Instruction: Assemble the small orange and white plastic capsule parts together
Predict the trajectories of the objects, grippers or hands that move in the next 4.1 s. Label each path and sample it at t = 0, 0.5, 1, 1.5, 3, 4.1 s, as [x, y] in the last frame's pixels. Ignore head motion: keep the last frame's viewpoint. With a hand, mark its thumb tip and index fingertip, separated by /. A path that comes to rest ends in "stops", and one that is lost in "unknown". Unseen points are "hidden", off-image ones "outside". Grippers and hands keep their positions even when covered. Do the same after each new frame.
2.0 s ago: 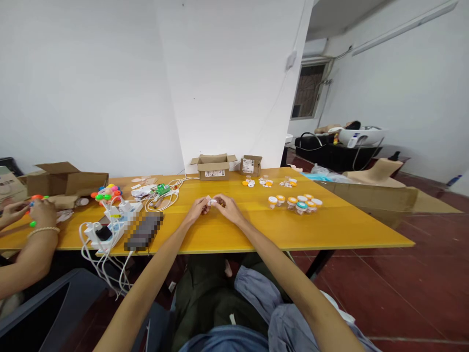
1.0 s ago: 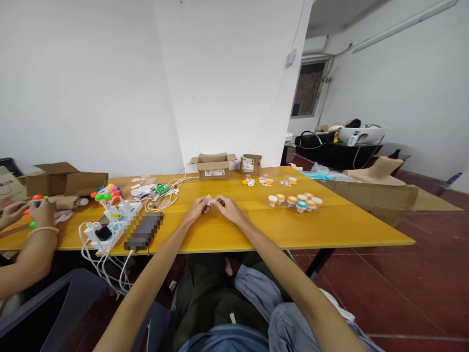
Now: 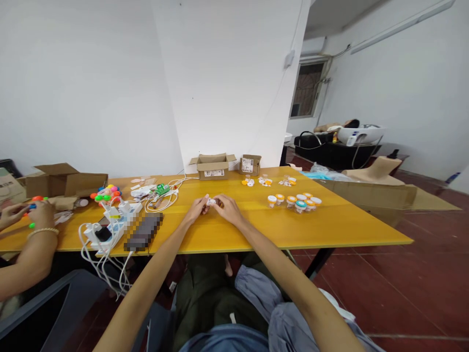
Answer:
left hand: [211, 194]/[209, 208] [214, 203]/[214, 198] [212, 199]/[213, 202] [208, 193]/[208, 206] stops

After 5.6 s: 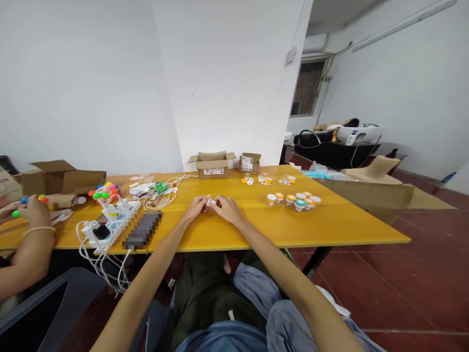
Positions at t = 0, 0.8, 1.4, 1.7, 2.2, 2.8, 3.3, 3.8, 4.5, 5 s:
left hand: [212, 195]/[207, 206] [213, 196]/[207, 207] [213, 197]/[208, 208] [214, 198]/[208, 208] [213, 198]/[210, 207] [213, 197]/[210, 203] [213, 201]/[213, 198] [212, 199]/[212, 203] [212, 199]/[212, 203] [211, 198]/[209, 206]

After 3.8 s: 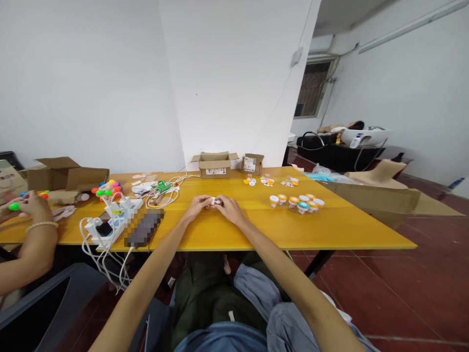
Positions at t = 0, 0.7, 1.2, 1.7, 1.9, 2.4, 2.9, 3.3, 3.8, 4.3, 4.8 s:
right hand: [213, 206]/[212, 204] [211, 205]/[212, 203] [212, 206]/[211, 203] [211, 206]/[211, 203] [211, 206]/[212, 204] [212, 207]/[211, 205] [214, 207]/[211, 206] [214, 206]/[211, 203] [211, 207]/[211, 203] [211, 211]/[213, 209] [229, 200]/[231, 192]

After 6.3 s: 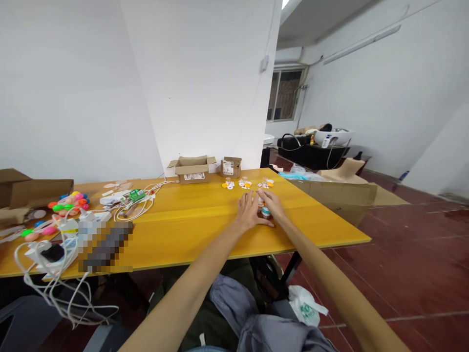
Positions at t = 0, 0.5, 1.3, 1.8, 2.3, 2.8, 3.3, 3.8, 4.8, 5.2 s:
bunch of assembled plastic capsules: [262, 206] [223, 204] [194, 195] [183, 196] stops
pile of loose orange and white parts: [228, 185] [228, 185] [228, 185] [228, 185] [228, 186] [224, 186] [210, 198] [208, 203] [205, 214] [204, 214]
left hand: [272, 225]/[261, 193] [233, 219]/[227, 193] [200, 211]/[202, 198] [224, 211]/[225, 206] [217, 201]/[211, 196] [210, 197]/[206, 194] [206, 199]/[210, 193] [206, 208]/[209, 203] [198, 203]/[200, 201] [200, 205]/[203, 202]
right hand: [256, 189]/[253, 195] [220, 185]/[220, 195] [205, 181]/[202, 186] [220, 190]/[223, 183] [217, 189]/[223, 183] [217, 189]/[220, 187] [207, 205]/[206, 201] [199, 222]/[198, 216] [207, 206]/[204, 207] [208, 210]/[203, 211]

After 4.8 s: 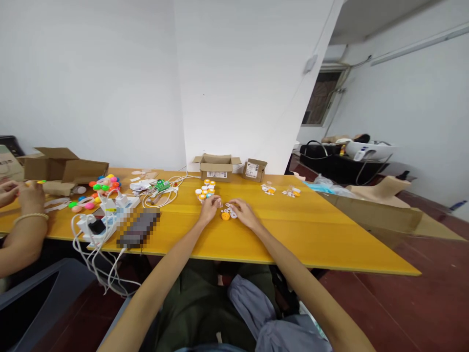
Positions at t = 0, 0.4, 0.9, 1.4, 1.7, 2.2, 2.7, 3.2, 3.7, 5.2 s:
left hand: [219, 200]/[222, 199] [221, 202]/[224, 200] [223, 203]/[225, 198] [223, 203]/[224, 199] [222, 205]/[222, 200] [222, 205]/[226, 201] [221, 206]/[225, 200] [220, 207]/[228, 198] [220, 208]/[228, 200] [229, 212]/[233, 209]
right hand: [229, 205]/[225, 205] [228, 208]/[223, 209] [230, 205]/[225, 205] [223, 213]/[222, 213] [226, 212]/[224, 214] [227, 211]/[225, 214] [228, 209]/[226, 212] [242, 202]/[241, 206] [230, 207]/[229, 210] [235, 200]/[235, 204]

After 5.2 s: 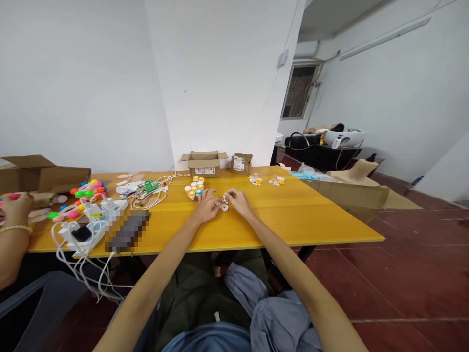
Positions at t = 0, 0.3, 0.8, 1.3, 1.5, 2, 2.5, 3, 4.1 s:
round white plastic disc: [224, 207] [225, 209] [213, 197] [209, 199] [207, 199] [209, 208] stops
small white plastic piece: hidden hidden hidden [224, 200] [224, 200] [222, 200] [228, 195] [227, 197] [234, 198]
left hand: [219, 207]/[223, 203] [225, 212]/[226, 207] [213, 198]/[213, 197] [209, 200]/[208, 199] [207, 201]/[207, 199] [208, 211]/[212, 208] [212, 211]/[216, 205] [216, 213]/[221, 208] [203, 203]/[212, 195]
right hand: [224, 194]/[224, 198] [223, 193]/[224, 198] [215, 206]/[215, 209] [225, 199]/[222, 199] [227, 201]/[224, 201] [224, 201]/[222, 202] [227, 195]/[225, 199] [225, 197]/[225, 201] [230, 198]/[230, 197]

